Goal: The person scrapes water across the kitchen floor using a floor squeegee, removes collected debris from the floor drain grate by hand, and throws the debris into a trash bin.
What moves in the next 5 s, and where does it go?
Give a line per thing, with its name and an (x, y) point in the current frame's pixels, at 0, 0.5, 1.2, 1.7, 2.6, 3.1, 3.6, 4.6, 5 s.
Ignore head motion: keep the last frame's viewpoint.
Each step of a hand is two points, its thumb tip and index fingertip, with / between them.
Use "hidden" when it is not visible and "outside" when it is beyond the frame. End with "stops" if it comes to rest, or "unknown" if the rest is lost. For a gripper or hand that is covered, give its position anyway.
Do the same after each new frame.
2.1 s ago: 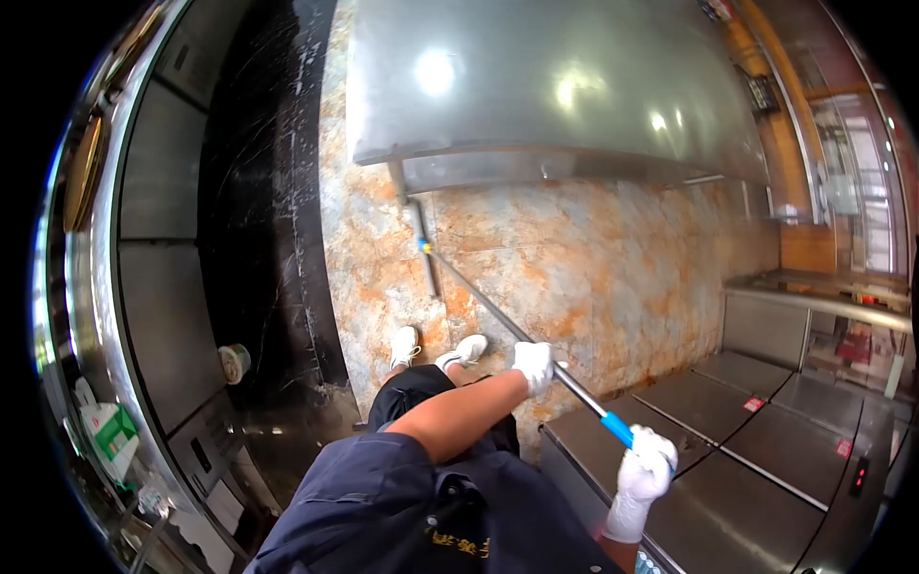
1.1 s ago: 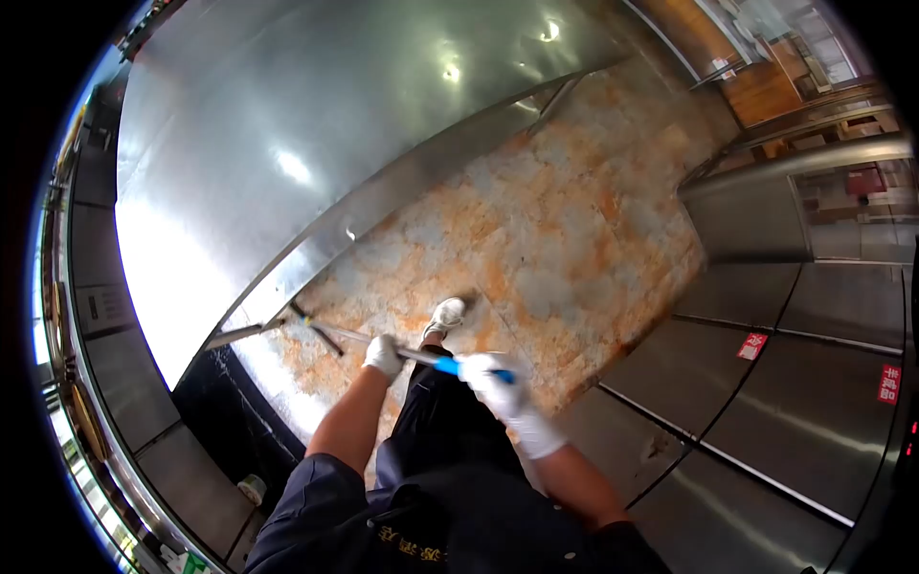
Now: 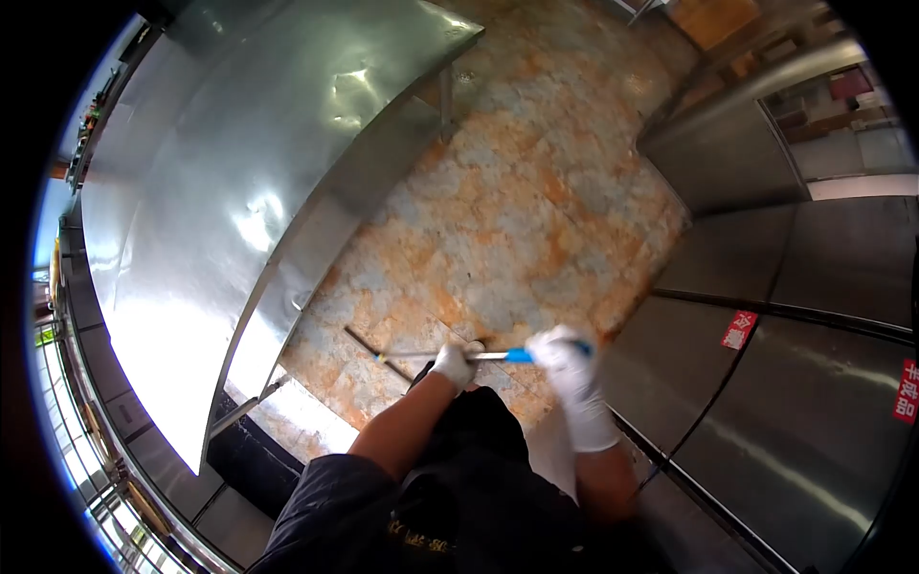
floor squeegee with metal pole and blue grip: (428, 354) (541, 186) (605, 101) (529, 353) (547, 111) (596, 180) (590, 142) (595, 79) (655, 90)
left hand: (463, 346)/(466, 345) (568, 203)/(567, 206) (582, 144)/(582, 148) (499, 365)/(494, 358) outside/(497, 9) (585, 92)/(586, 112) (561, 36)/(548, 48) (547, 6)/(544, 19) (613, 16)/(611, 31)
right hand: (546, 345)/(555, 357) (701, 212)/(711, 226) (700, 81)/(698, 70) (506, 333)/(499, 327) (492, 72)/(494, 78) (576, 175)/(570, 176) (517, 98)/(519, 104) (540, 75)/(546, 77) (618, 81)/(625, 103)

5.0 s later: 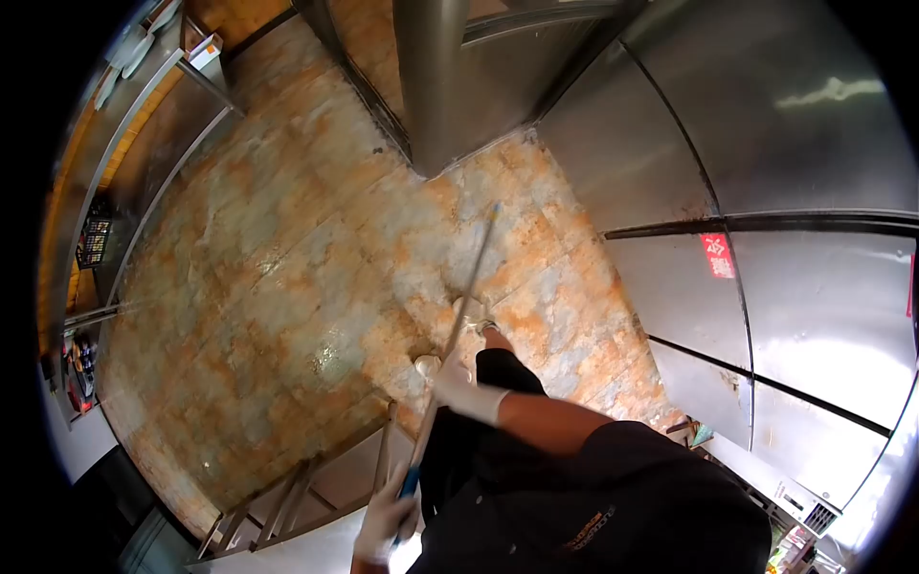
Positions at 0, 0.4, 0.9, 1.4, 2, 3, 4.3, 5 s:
floor squeegee with metal pole and blue grip: (457, 327) (484, 254) (340, 328) (269, 301) (254, 150) (221, 125) (121, 298) (107, 253)
left hand: (419, 501)/(411, 462) (449, 393)/(443, 362) (374, 520)/(356, 489) (238, 453)/(243, 428) (182, 246)/(197, 239) (150, 189)/(163, 193) (81, 379)/(94, 374) (75, 319)/(87, 315)
right hand: (433, 369)/(456, 347) (459, 317)/(466, 307) (356, 407)/(364, 375) (286, 357)/(298, 326) (261, 216)/(268, 217) (217, 174)/(235, 161) (128, 347)/(142, 323) (115, 280)/(126, 268)

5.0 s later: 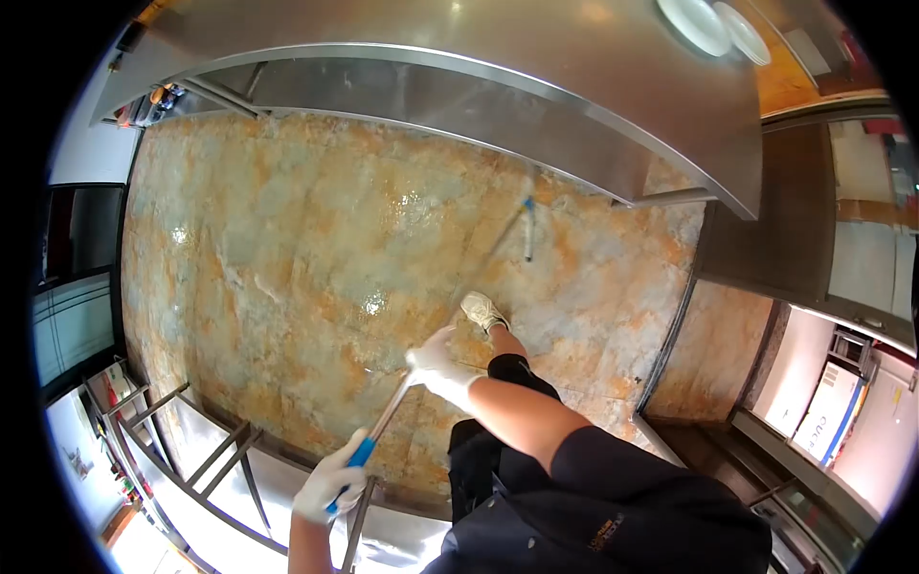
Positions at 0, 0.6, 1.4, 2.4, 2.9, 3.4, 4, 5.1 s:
floor squeegee with metal pole and blue grip: (448, 319) (329, 345) (298, 323) (546, 437) (237, 357) (440, 495) (381, 497) (484, 565)
left hand: (365, 483)/(365, 441) (297, 475)/(297, 436) (364, 420)/(349, 400) (539, 392)/(542, 393) (214, 288)/(208, 284) (412, 420)/(399, 420) (334, 444)/(322, 441) (459, 534)/(462, 532)
right hand: (413, 349)/(439, 338) (333, 344)/(349, 319) (324, 331)/(325, 295) (517, 515)/(519, 512) (83, 358)/(79, 331) (312, 520)/(309, 511) (275, 562)/(271, 555) outside

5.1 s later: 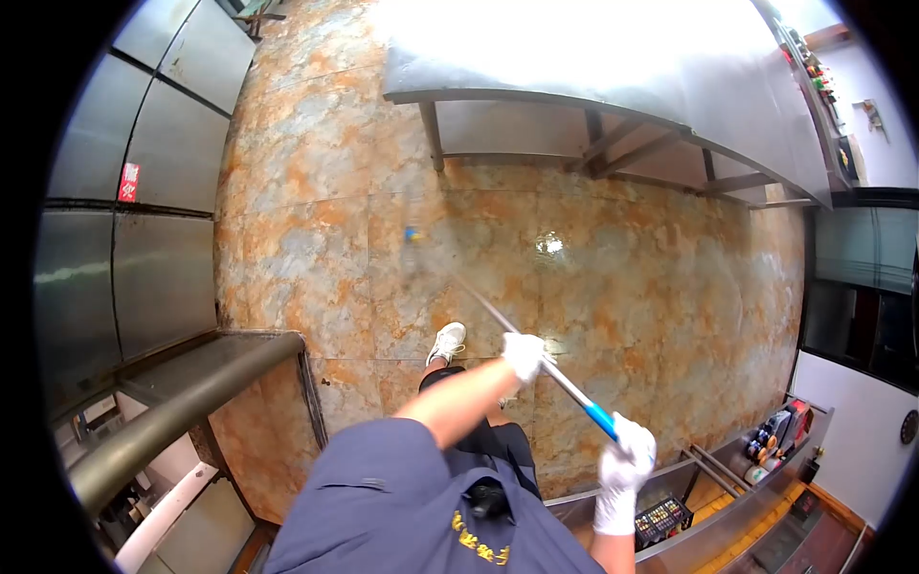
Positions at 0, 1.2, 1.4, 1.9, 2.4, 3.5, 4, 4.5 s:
floor squeegee with metal pole and blue grip: (503, 321) (724, 349) (737, 345) (783, 329) (791, 294) (831, 333) (813, 308) (777, 297)
left hand: (544, 353)/(540, 358) (715, 375)/(710, 375) (714, 359)/(710, 358) (775, 358)/(774, 360) (768, 311)/(766, 311) (806, 347)/(805, 346) (835, 300)/(826, 305) (816, 300)/(801, 302)
right hand: (633, 437)/(634, 443) (780, 443)/(777, 452) (799, 410)/(797, 416) (820, 414)/(818, 419) (827, 353)/(826, 355) (859, 341)/(860, 345) (797, 311)/(796, 309) (747, 295)/(747, 294)

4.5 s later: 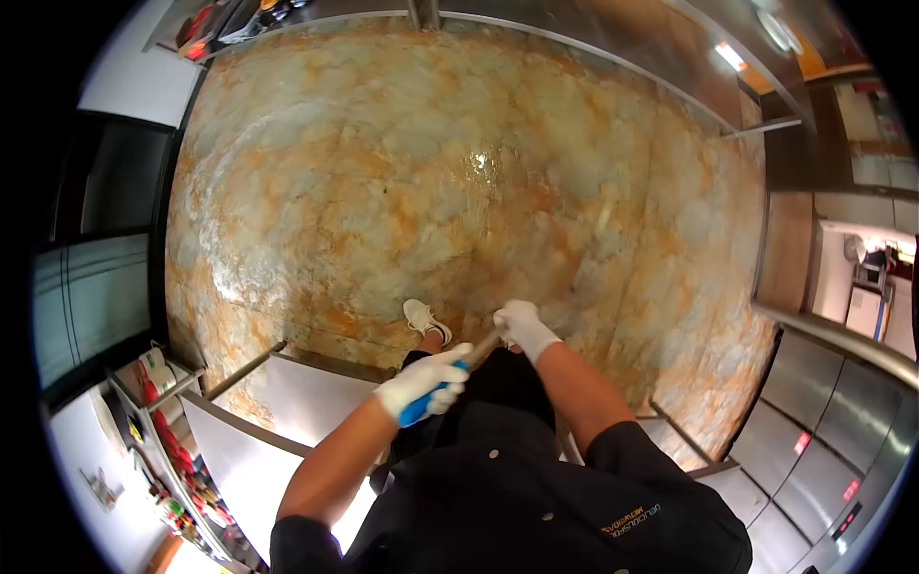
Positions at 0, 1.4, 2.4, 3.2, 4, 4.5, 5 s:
floor squeegee with metal pole and blue grip: (491, 342) (362, 192) (299, 138) (287, 60) (211, 90) (166, 221) (147, 167)
left hand: (462, 381)/(465, 350) (281, 306)/(296, 294) (226, 219)/(233, 221) (216, 91)/(233, 88) (167, 120)/(179, 118) (124, 246)/(134, 248) (114, 192)/(124, 187)
right hand: (502, 320)/(501, 321) (322, 272)/(345, 269) (288, 205)/(300, 197) (284, 100)/(293, 96) (229, 115)/(231, 116) (193, 241)/(196, 241) (166, 177)/(177, 161)

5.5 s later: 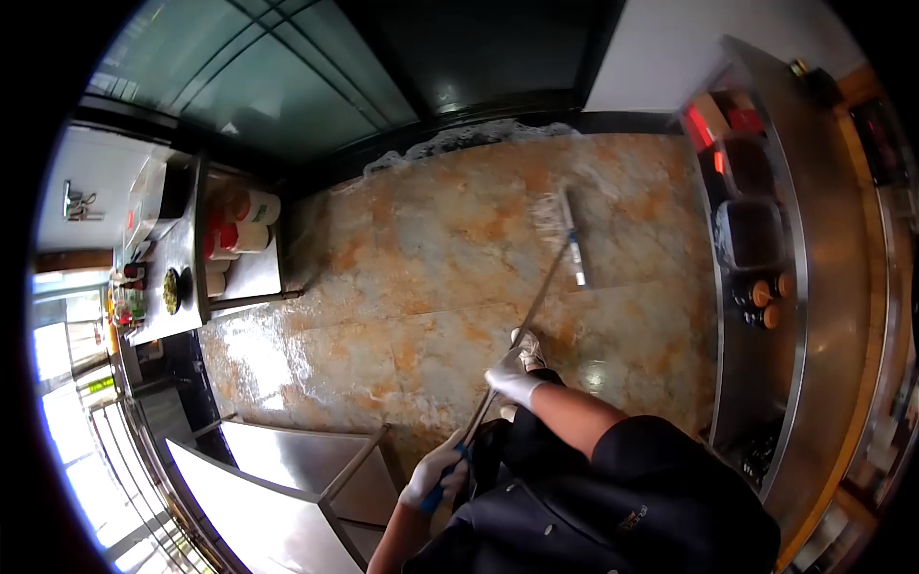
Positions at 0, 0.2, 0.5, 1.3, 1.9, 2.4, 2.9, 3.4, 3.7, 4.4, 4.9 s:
floor squeegee with metal pole and blue grip: (520, 336) (410, 362) (353, 369) (467, 164) (284, 236) (239, 296) (394, 306) (249, 326) (269, 328) (253, 384) (204, 388)
left hand: (459, 459)/(467, 432) (384, 504)/(384, 478) (345, 489)/(344, 460) (390, 226)/(406, 220) (228, 312)/(240, 301) (219, 365)/(231, 355) (308, 347)/(327, 333) (237, 394)/(241, 382) (251, 412)/(258, 397) (212, 457)/(220, 445) (181, 426)/(188, 419)
right hand: (493, 365)/(510, 355) (401, 412)/(424, 382) (355, 410)/(379, 382) (458, 205)/(476, 199) (297, 270)/(313, 265) (253, 321)/(266, 295) (424, 309)/(429, 306) (266, 351)/(278, 332) (285, 353)/(301, 325) (269, 412)/(286, 388) (230, 397)/(234, 393)

